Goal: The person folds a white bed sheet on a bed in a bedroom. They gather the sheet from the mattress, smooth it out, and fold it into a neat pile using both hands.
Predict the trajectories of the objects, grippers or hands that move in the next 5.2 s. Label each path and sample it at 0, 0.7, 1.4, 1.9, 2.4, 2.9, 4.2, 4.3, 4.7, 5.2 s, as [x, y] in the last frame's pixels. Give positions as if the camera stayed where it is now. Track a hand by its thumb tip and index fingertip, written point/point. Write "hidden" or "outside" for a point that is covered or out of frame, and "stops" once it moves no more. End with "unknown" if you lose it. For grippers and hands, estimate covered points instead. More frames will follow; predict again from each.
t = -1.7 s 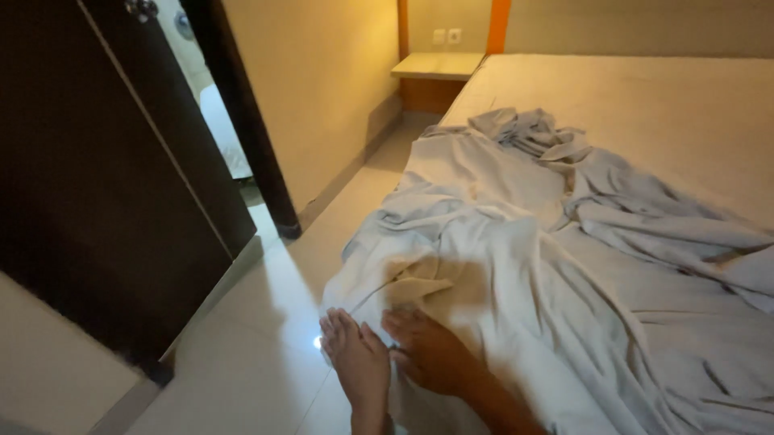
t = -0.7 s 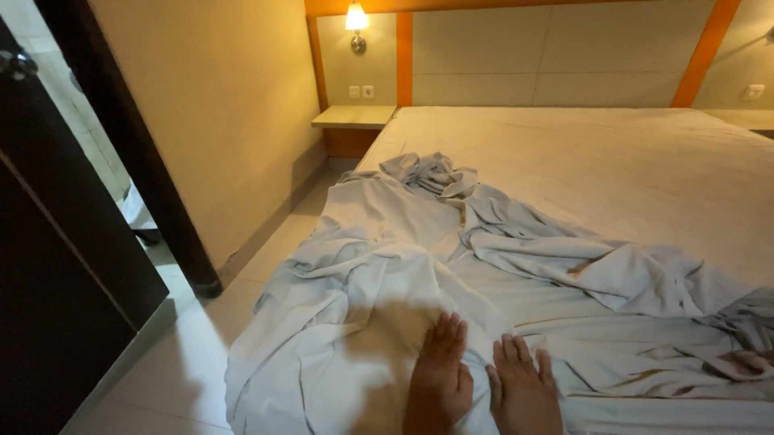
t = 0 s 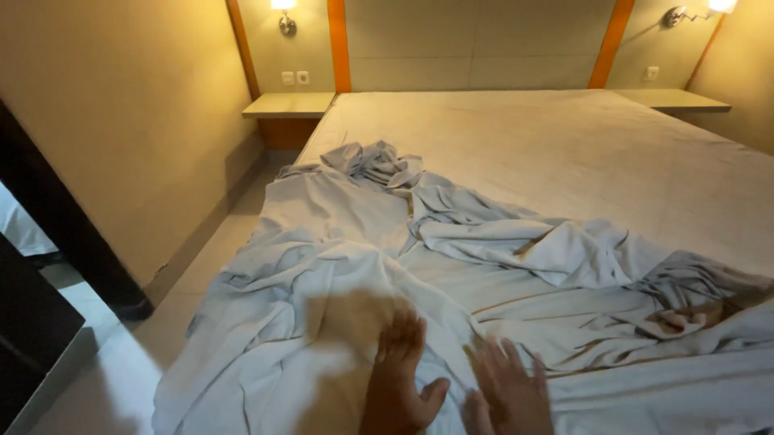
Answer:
crumpled white bed sheet: [435, 296] [439, 292] [455, 270] [476, 284] [456, 307] [463, 275] [467, 283] [477, 291] [482, 288] [492, 277]
left hand: [445, 380]/[420, 319] [524, 323]/[511, 289] [525, 301]/[512, 274] [571, 356]/[538, 305] [583, 427]/[539, 372] [637, 368]/[616, 302] [605, 350]/[588, 312] [615, 340]/[587, 296] [646, 299]/[627, 265] [654, 321]/[630, 280]
right hand: [474, 393]/[480, 344] [570, 328]/[569, 305] [578, 299]/[575, 283] [603, 381]/[651, 344] [622, 364]/[639, 335] [627, 368]/[654, 329] [686, 373]/[685, 334] [700, 360]/[694, 321] [738, 300]/[737, 272] [720, 324]/[729, 285]

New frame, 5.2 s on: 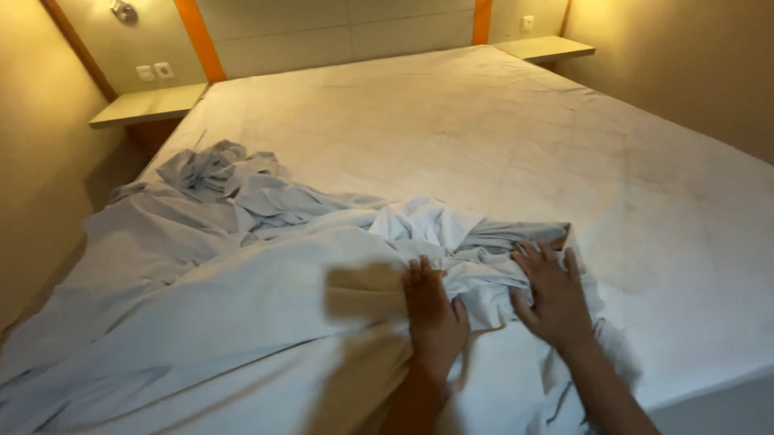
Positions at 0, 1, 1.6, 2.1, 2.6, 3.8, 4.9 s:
crumpled white bed sheet: [296, 290] [340, 294] [351, 284] [344, 288] [342, 287] [414, 258] [274, 365]
left hand: [459, 301]/[432, 265] [605, 412]/[603, 368] [620, 388]/[591, 324] [519, 289]/[496, 246] [513, 295]/[491, 262] [580, 251]/[564, 225] [363, 353]/[343, 324]
right hand: [512, 293]/[516, 254] [652, 358]/[663, 319] [629, 362]/[623, 297] [532, 280]/[544, 236] [530, 283]/[528, 258] [603, 245]/[605, 225] [365, 341]/[358, 314]

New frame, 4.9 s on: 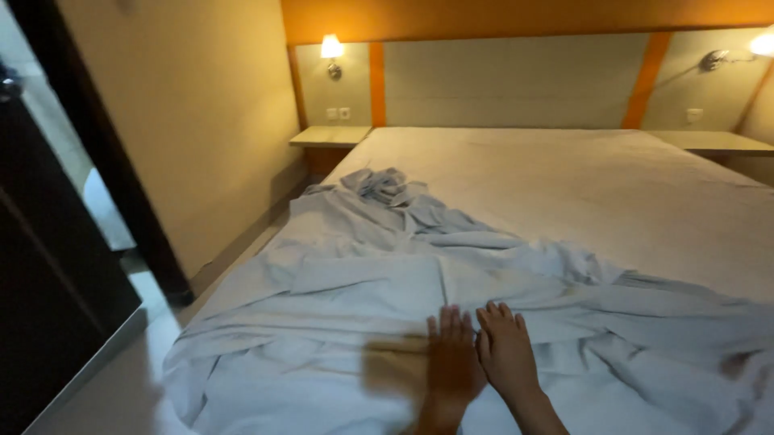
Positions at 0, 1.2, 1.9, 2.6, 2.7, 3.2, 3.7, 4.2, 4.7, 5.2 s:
crumpled white bed sheet: [429, 308] [411, 297] [422, 294] [379, 159] stops
left hand: [480, 345]/[466, 316] [458, 344]/[432, 319] [451, 330]/[431, 307] [458, 175]/[433, 153] [467, 155]/[443, 134] outside outside [188, 51]/[185, 33] [174, 50]/[184, 37] [195, 27]/[208, 19]
right hand: [485, 334]/[482, 310] [484, 352]/[484, 327] [465, 339]/[466, 310] [524, 188]/[527, 154] [546, 123]/[553, 92] outside outside [232, 17]/[250, 10] [217, 20]/[242, 39] [231, 15]/[248, 23]

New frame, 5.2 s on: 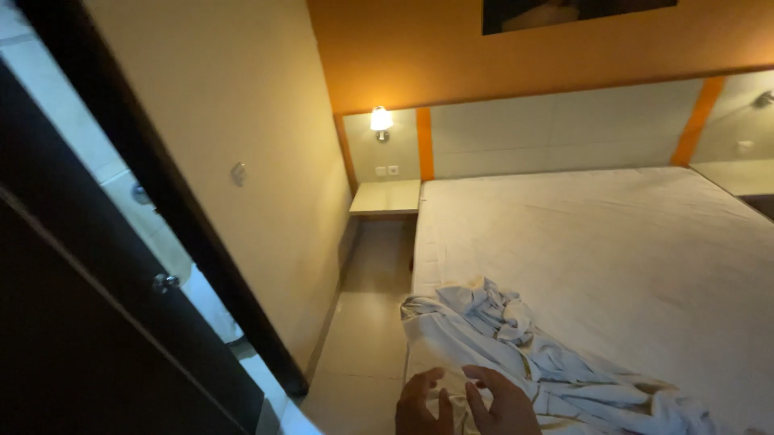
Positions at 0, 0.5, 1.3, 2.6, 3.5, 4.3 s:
left hand: [441, 392]/[438, 369] [420, 354]/[423, 338] [403, 310]/[409, 296] [431, 290]/[447, 277] [459, 296]/[492, 271] [450, 328]/[472, 324]
right hand: [469, 384]/[467, 366] [450, 356]/[467, 327] [426, 309]/[442, 288] [447, 297]/[470, 289] [456, 320]/[479, 326] [426, 333]/[441, 338]

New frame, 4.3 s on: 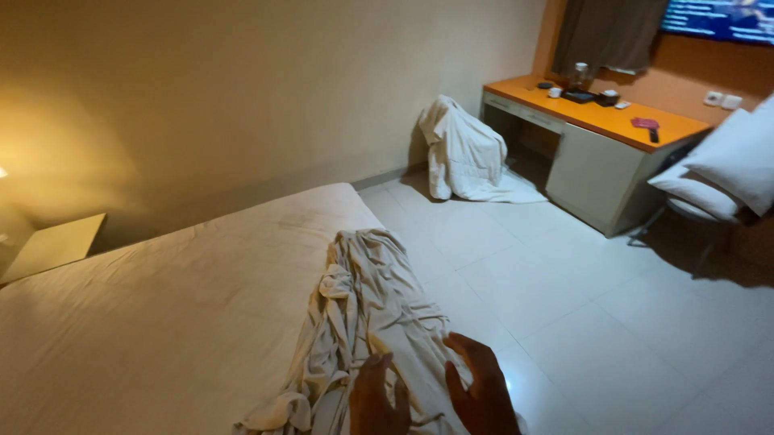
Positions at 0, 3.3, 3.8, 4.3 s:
left hand: [399, 381]/[388, 352] outside unknown
right hand: [449, 364]/[450, 337] outside outside outside

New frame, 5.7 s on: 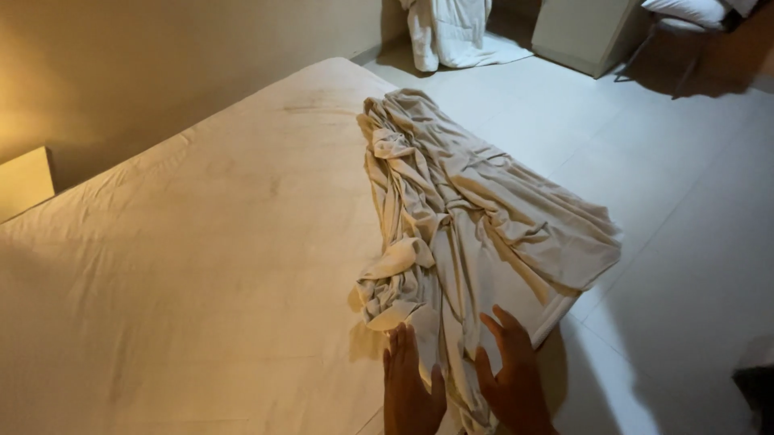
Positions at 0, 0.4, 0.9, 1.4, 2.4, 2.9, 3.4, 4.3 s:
left hand: [435, 367]/[404, 327] [442, 379]/[418, 349] [446, 377]/[422, 352] [444, 377]/[421, 358] [445, 364]/[422, 340] [428, 354]/[417, 332] [415, 373]/[403, 352] [427, 368]/[409, 337]
right hand: [482, 351]/[486, 317] [475, 370]/[476, 342] [454, 378]/[455, 354] [449, 377]/[451, 355] [450, 371]/[460, 349] [437, 363]/[440, 347] [421, 385]/[420, 363] [434, 363]/[442, 341]

